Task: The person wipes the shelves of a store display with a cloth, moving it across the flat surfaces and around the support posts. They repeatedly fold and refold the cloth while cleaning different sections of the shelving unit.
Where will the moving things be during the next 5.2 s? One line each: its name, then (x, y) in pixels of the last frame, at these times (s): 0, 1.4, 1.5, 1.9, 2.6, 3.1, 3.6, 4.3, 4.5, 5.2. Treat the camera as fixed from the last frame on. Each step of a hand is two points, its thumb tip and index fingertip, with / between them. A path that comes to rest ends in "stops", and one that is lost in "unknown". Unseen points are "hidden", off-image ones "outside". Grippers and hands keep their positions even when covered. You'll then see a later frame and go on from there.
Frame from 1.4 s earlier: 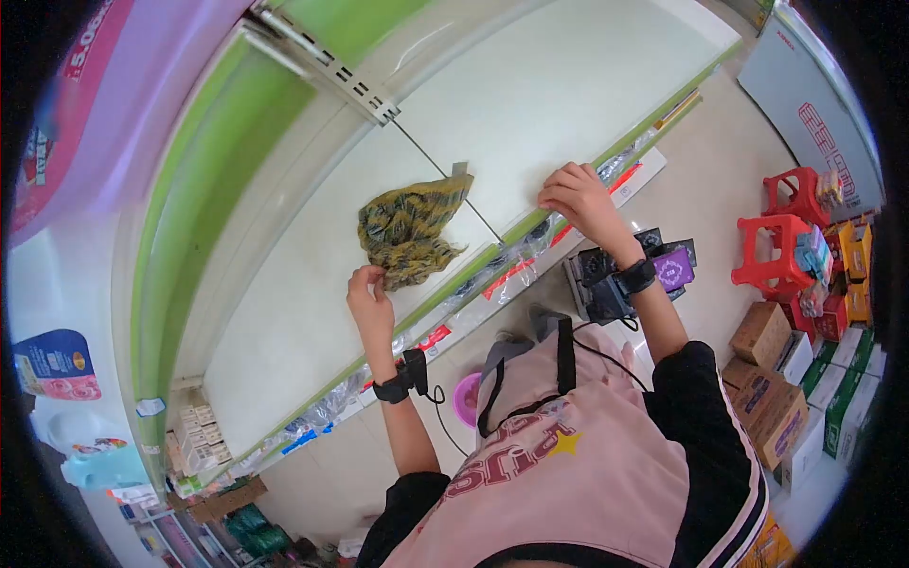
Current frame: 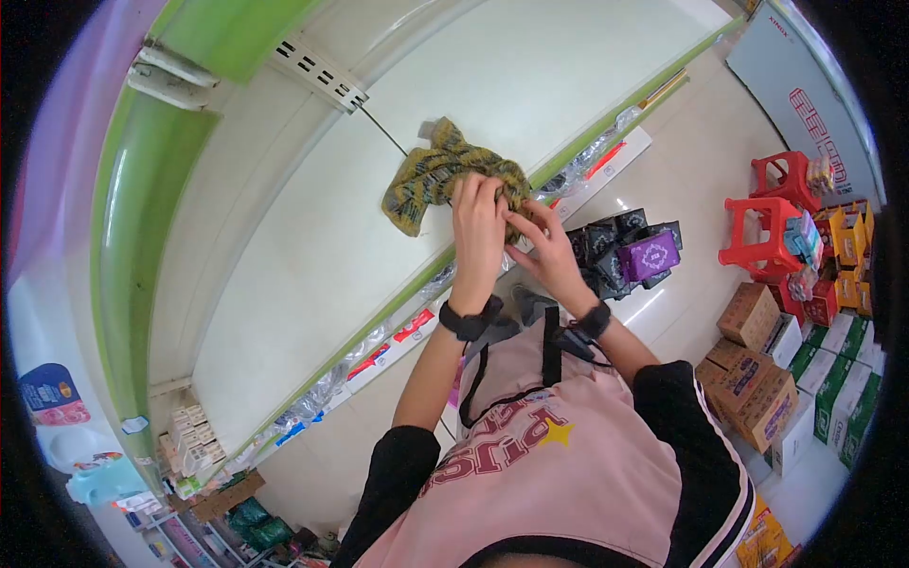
yellow-green patterned cloth: (447, 176) (447, 176) (450, 172) (453, 168) (462, 135) (464, 156) (468, 149) (488, 157) (489, 152) (479, 158)
green shelf edge strip: (632, 104) (632, 104) (632, 104) (632, 104) (632, 104) (632, 104) (665, 81) (699, 86) stops
left hand: (499, 200)/(496, 189) (454, 210)/(456, 201) (469, 194)/(469, 183) (463, 197)/(467, 184) (441, 130)/(442, 122) (514, 168)/(499, 150) (521, 154)/(509, 137) (501, 200)/(503, 178) (503, 195)/(505, 167) (499, 204)/(504, 177)
right hand: (511, 248)/(509, 214) (495, 241)/(482, 218) (508, 230)/(495, 205) (493, 237)/(486, 210) (489, 122)/(479, 98) (552, 177)/(537, 134) (621, 116)/(618, 110) (568, 172)/(564, 129) (535, 192)/(546, 148) (527, 203)/(530, 184)

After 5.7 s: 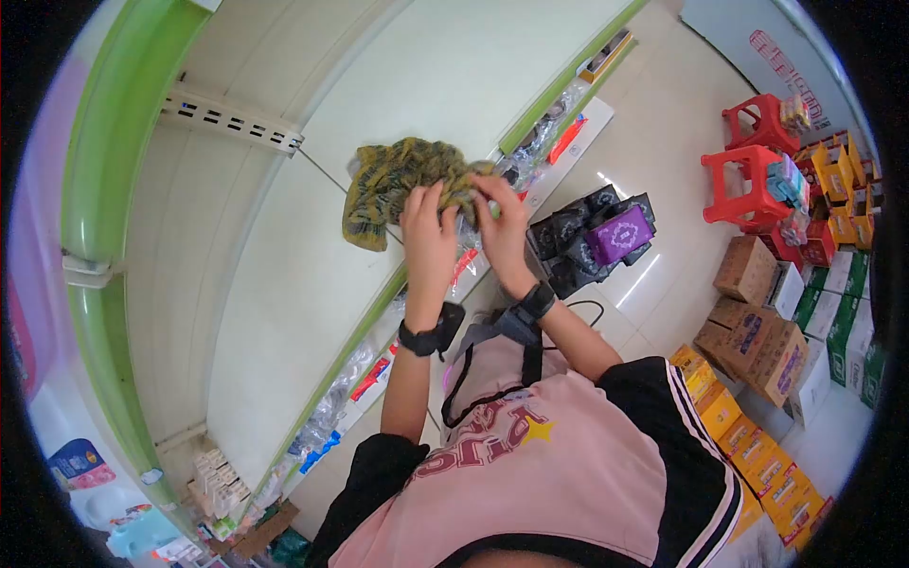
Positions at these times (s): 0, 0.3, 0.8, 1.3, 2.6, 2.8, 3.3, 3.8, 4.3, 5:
yellow-green patterned cloth: (403, 179) (408, 180) (405, 181) (406, 170) (313, 257) (313, 259) (313, 261) (312, 263) (288, 314) (284, 345)
green shelf edge strip: (572, 70) (572, 70) (572, 70) (572, 70) (584, 49) (588, 48) (521, 117) stops
left hand: (450, 208)/(440, 184) (456, 202)/(448, 180) (448, 215)/(437, 194) (460, 166)/(465, 138) (296, 308)/(280, 302) (300, 317)/(291, 317) (309, 322)/(300, 320) (305, 330)/(297, 328) (299, 354)/(281, 343) (309, 382)/(298, 381)
right hand: (477, 197)/(477, 178) (483, 190)/(481, 172) (477, 199)/(474, 179) (496, 165)/(495, 150) (525, 116)/(513, 91) (530, 115)/(527, 108) (440, 217)/(439, 211) (399, 316)/(376, 316) (343, 334)/(329, 339) (309, 358)/(288, 345)

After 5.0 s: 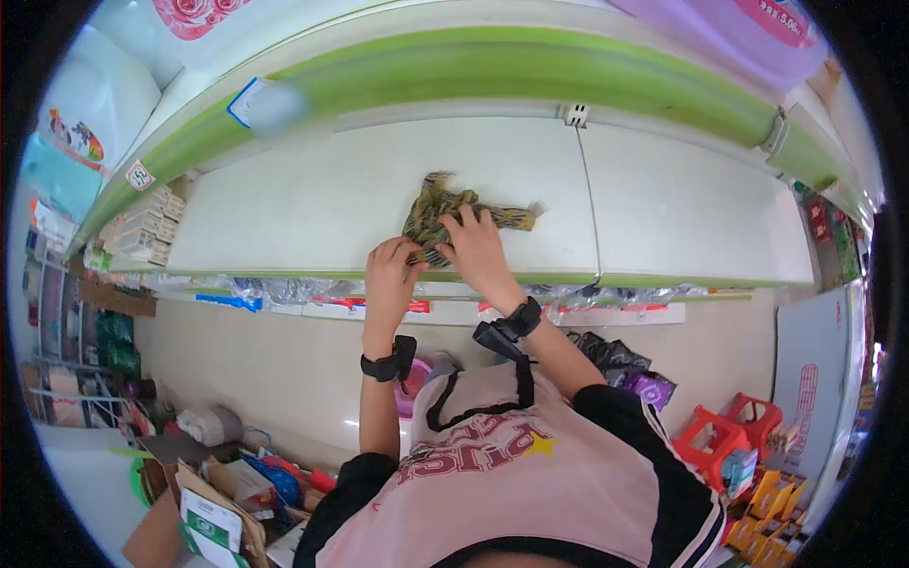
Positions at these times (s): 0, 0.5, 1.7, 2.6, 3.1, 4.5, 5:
yellow-green patterned cloth: (443, 216) (343, 221) (444, 221) (516, 216) (316, 228) (256, 233) (337, 228)
left hand: (423, 263)/(416, 251) (327, 260)/(320, 250) (434, 262)/(425, 253) (513, 251)/(512, 249) (312, 265)/(303, 255) (254, 259)/(252, 258) (354, 255)/(352, 256)
right hand: (443, 248)/(444, 220) (346, 247)/(341, 232) (453, 253)/(451, 224) (532, 256)/(532, 225) (319, 251)/(308, 230) (264, 247)/(255, 231) (368, 255)/(358, 232)

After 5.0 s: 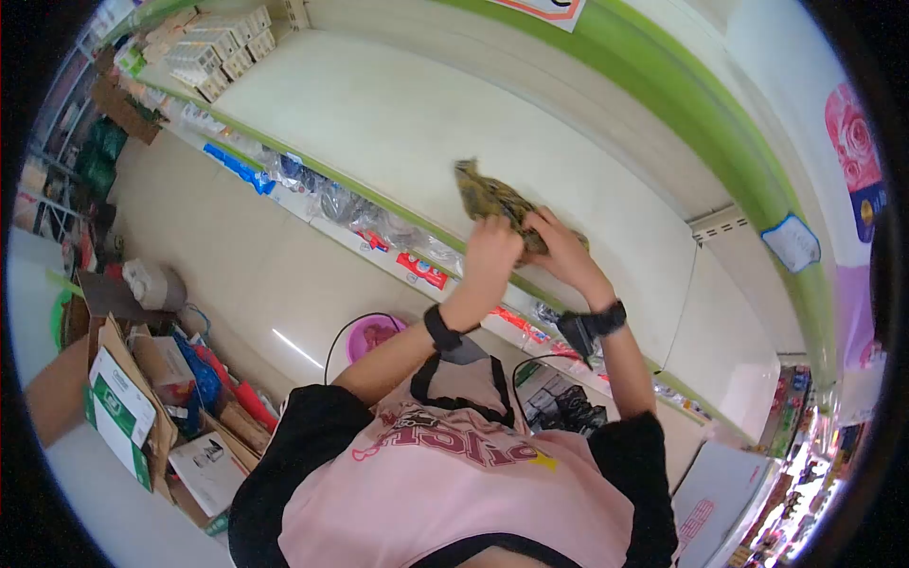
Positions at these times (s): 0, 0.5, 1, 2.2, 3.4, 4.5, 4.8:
yellow-green patterned cloth: (504, 207) (527, 224) (498, 215) (341, 139) (298, 109) (276, 53) (242, 86)
left hand: (510, 248)/(505, 246) (516, 260)/(519, 262) (491, 246)/(492, 247) (313, 152)/(319, 151) (279, 119)/(282, 117) (261, 68)/(262, 65) (226, 109)/(229, 104)
right hand: (521, 256)/(527, 228) (539, 268)/(545, 242) (519, 246)/(517, 222) (352, 148)/(347, 129) (300, 133)/(305, 111) (276, 73)/(283, 58) (241, 114)/(247, 95)

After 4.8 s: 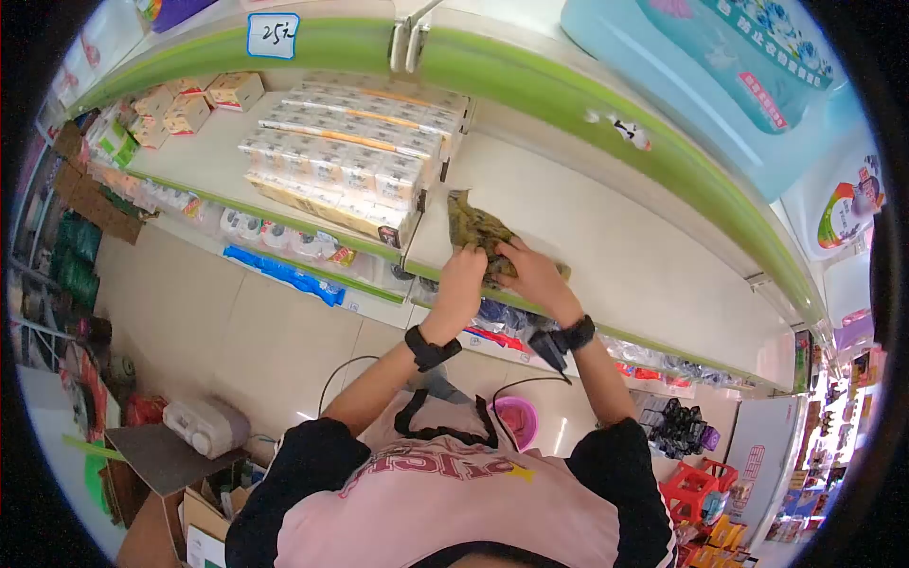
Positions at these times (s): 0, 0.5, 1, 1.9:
yellow-green patterned cloth: (486, 237) (486, 180) (521, 246) (533, 191)
left hand: (474, 272)/(476, 265) (472, 181)/(472, 177) (512, 276)/(513, 269) (520, 190)/(520, 184)
right hand: (497, 279)/(496, 250) (481, 186)/(483, 167) (527, 288)/(541, 268) (535, 202)/(541, 189)

